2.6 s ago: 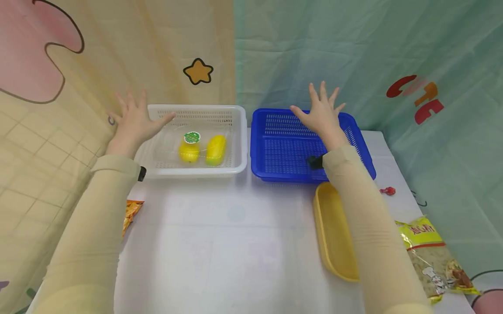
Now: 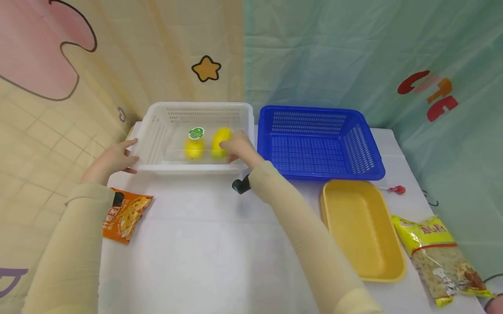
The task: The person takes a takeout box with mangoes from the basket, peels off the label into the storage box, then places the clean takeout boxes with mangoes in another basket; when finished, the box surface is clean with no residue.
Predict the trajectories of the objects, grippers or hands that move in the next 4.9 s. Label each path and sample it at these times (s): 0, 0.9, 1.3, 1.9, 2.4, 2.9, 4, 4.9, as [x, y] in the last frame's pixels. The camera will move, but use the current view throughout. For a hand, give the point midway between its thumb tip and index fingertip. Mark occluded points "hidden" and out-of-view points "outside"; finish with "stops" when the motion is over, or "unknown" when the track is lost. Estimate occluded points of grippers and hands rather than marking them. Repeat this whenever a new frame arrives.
clear plastic takeout box with two mangoes: [200, 141] [235, 184] [246, 220] [253, 215] stops
round green and white label: [196, 133] [232, 177] [243, 214] [251, 212] stops
left hand: [133, 148] [133, 147] [133, 146] [134, 146] [150, 161] [211, 206] [213, 209] [214, 210]
right hand: [226, 140] [282, 178] [291, 214] [291, 221] [292, 220] [291, 220] [257, 198] [244, 209]

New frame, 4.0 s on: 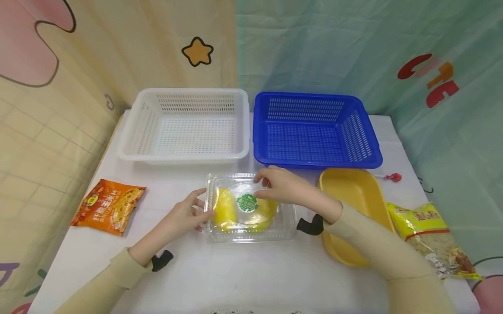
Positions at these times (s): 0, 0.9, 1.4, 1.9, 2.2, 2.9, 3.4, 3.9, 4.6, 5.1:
round green and white label: [248, 203] [247, 205] [247, 205] [247, 204] [247, 204] [272, 196] [338, 195] [340, 206] stops
right hand: [253, 191] [240, 202] [242, 201] [242, 202] [243, 201] [275, 189] [342, 190] [343, 201] [354, 179] [382, 139]

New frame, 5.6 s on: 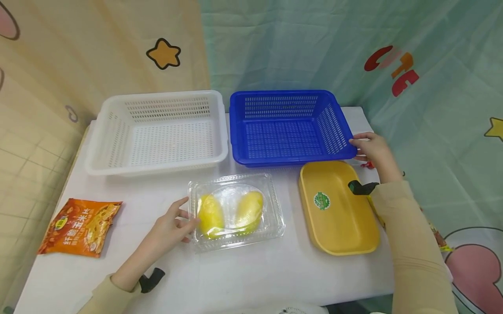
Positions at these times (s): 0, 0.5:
clear plastic takeout box with two mangoes: [235, 211] [248, 197]
left hand: [191, 211] [194, 190]

